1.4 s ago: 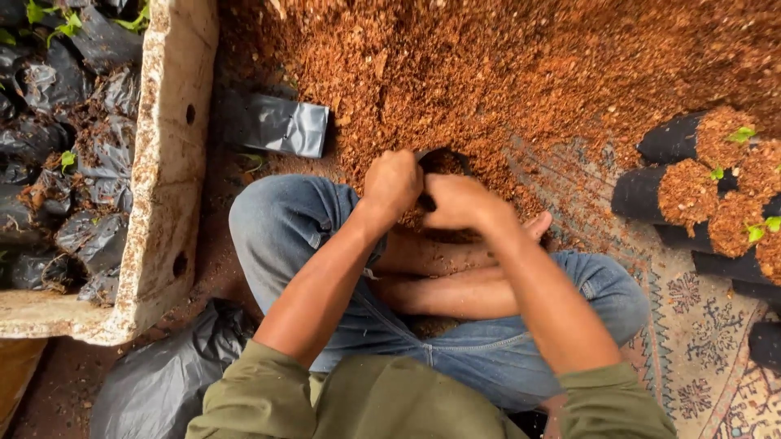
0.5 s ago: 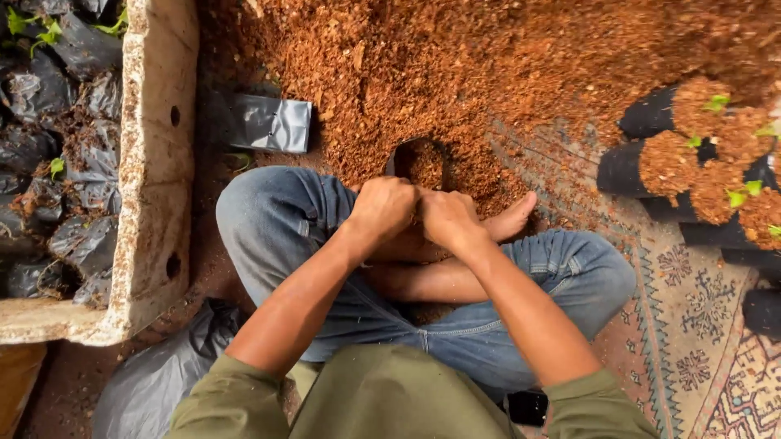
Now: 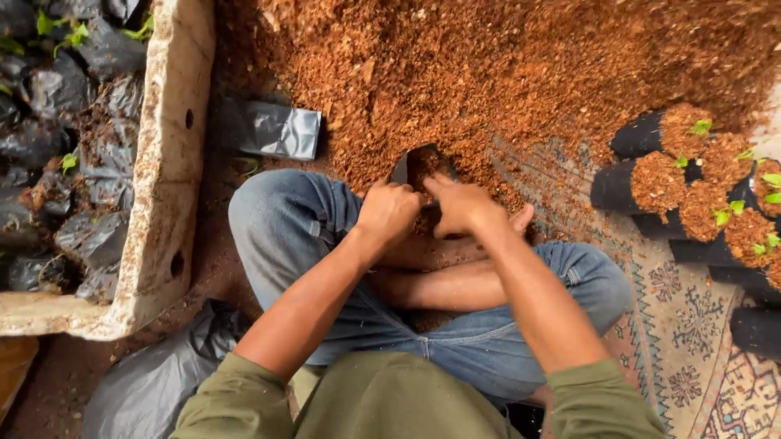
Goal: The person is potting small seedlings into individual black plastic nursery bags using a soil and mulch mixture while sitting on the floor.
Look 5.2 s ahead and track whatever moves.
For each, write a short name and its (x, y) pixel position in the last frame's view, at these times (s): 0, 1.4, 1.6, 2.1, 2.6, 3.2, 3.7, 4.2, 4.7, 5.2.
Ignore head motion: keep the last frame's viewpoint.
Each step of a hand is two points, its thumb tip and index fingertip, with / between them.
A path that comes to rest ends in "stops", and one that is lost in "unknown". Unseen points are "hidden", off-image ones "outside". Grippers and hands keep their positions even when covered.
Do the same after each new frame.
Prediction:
black plastic nursery bag: (423, 177) (434, 173) (424, 173) (406, 185) (427, 196) stops
seedling with root ball: hidden hidden hidden hidden hidden (8, 137) (373, 88) (527, 149) (520, 177) (489, 173)
small gray-black plastic seedling sleeve: hidden hidden hidden hidden hidden (9, 143) (346, 62) (505, 149) (525, 176) (502, 169)
left hand: (407, 203)/(411, 205) (411, 135)/(410, 161) (400, 131)/(401, 155) (337, 198)/(321, 161) (62, 211)/(42, 145) outside (327, 53)/(321, 55) (463, 142)/(445, 139) (495, 166)/(495, 168) (496, 136)/(494, 146)
right hand: (440, 235)/(426, 181) (467, 172)/(468, 152) (431, 175)/(440, 149) (415, 188)/(410, 165) (493, 182)/(513, 152) (483, 191)/(492, 161) (449, 200)/(488, 122) (572, 137)/(542, 94) (550, 157)/(541, 146) (522, 152)/(506, 139)

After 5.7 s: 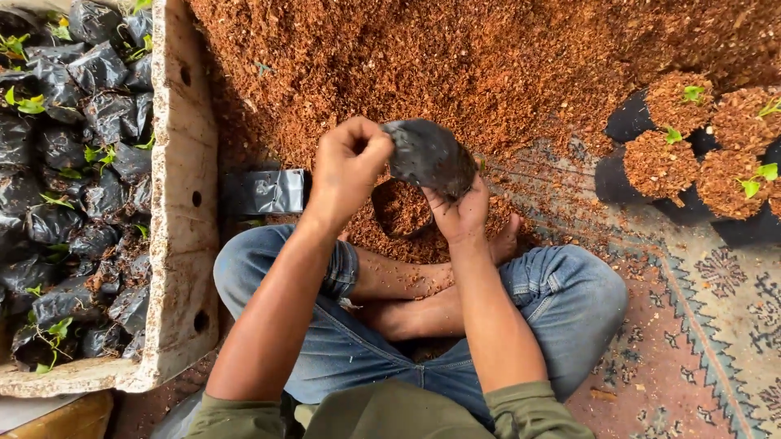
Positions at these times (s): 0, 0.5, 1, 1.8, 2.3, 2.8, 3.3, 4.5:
black plastic nursery bag: (403, 209) (403, 209) (403, 209) (403, 209) (403, 209) (403, 209) (389, 186) (399, 186)
seedling with root ball: (444, 174) (473, 168) (503, 143) (469, 171) (461, 162) (423, 169) (389, 181) (405, 189)
small gray-black plastic seedling sleeve: (425, 155) (109, 188) hidden hidden hidden hidden hidden hidden
left hand: (380, 143)/(386, 148) (68, 218)/(85, 216) (67, 192)/(51, 182) (218, 114)/(214, 106) (177, 176)/(164, 156) (363, 168)/(361, 162) (375, 200)/(380, 191) (390, 197)/(397, 195)
right hand: (479, 158)/(457, 151) (482, 163)/(464, 144) (515, 119)/(489, 107) (485, 147)/(460, 138) (480, 131)/(446, 136) (420, 134)/(407, 150) (382, 178)/(377, 163) (412, 198)/(410, 194)

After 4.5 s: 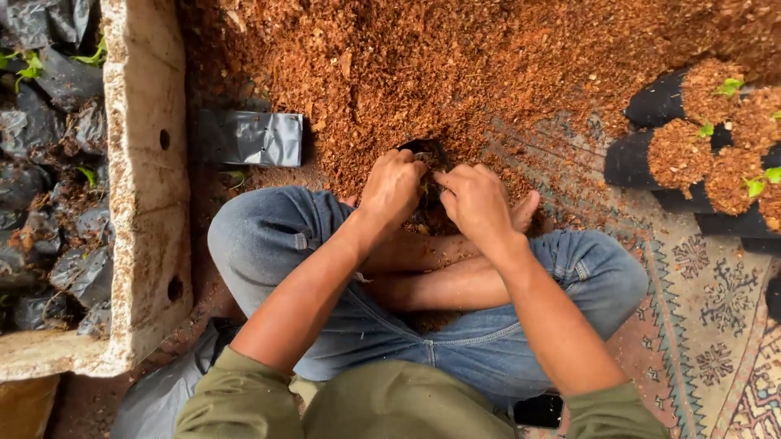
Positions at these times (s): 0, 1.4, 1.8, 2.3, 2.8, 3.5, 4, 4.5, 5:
black plastic nursery bag: (427, 173) (428, 191) (428, 192) (425, 190) (435, 190) (438, 182) (427, 176) stops
seedling with root ball: (428, 174) (425, 189) (431, 193) (428, 190) (438, 185) (438, 185) (438, 185) hidden hidden
orange-brown wood chip: hidden hidden hidden hidden hidden hidden hidden (423, 179) (340, 96)
left hand: (411, 181)/(419, 180) (416, 190)/(418, 186) (425, 196)/(422, 192) (417, 210)/(410, 191) (426, 201)/(421, 192) (422, 185)/(424, 182) (470, 224)/(474, 212) (476, 222)/(469, 224) (475, 229)/(472, 227)
right hand: (445, 190)/(440, 183) (436, 199)/(437, 179) (440, 184)/(433, 178) (442, 179)/(434, 178) (479, 243)/(475, 238) (473, 94)/(506, 57) (453, 158)/(440, 145) (420, 164)/(423, 152) (325, 85)/(327, 92)

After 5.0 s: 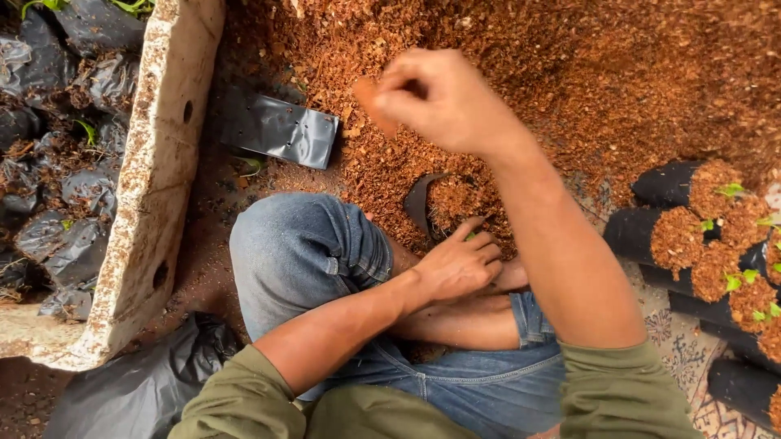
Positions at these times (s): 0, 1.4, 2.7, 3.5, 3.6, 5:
black plastic nursery bag: (444, 207) (446, 204) (455, 209) (428, 208) (437, 216) (437, 203)
seedling with root ball: hidden hidden (451, 194) (431, 200) stops
orange-brown wood chip: (373, 105) (251, 175) stops
left hand: (489, 268)/(485, 265) (494, 255)/(505, 249) (437, 161)/(419, 169) (420, 200)/(414, 207) (431, 206)/(410, 209) (434, 166)/(441, 163)
right hand: (384, 104)/(384, 111) (477, 170)/(451, 129) (501, 213)/(494, 201) (436, 253)/(433, 233) (466, 254)/(448, 229) (422, 230)/(445, 180)

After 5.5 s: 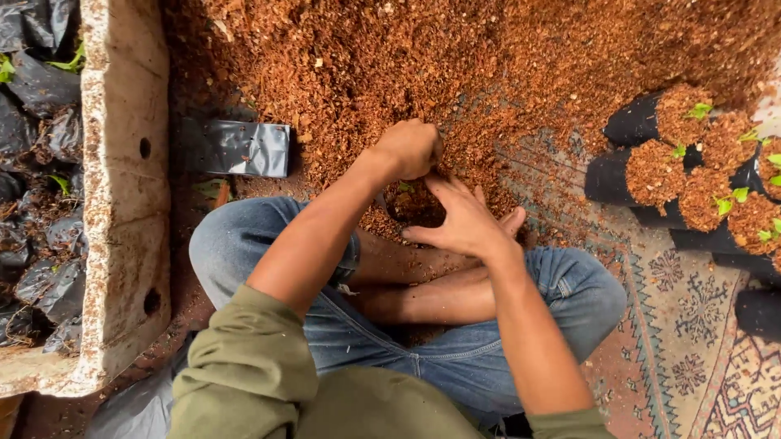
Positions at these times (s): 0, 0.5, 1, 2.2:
black plastic nursery bag: (412, 199) (418, 195) (410, 184) (406, 184)
left hand: (427, 158)/(432, 157) (416, 174)/(422, 153) (406, 167)/(386, 164) (384, 191)/(372, 196)
right hand: (395, 228)/(427, 180) (410, 245)/(431, 200) (422, 234)/(423, 201) (427, 233)/(409, 204)

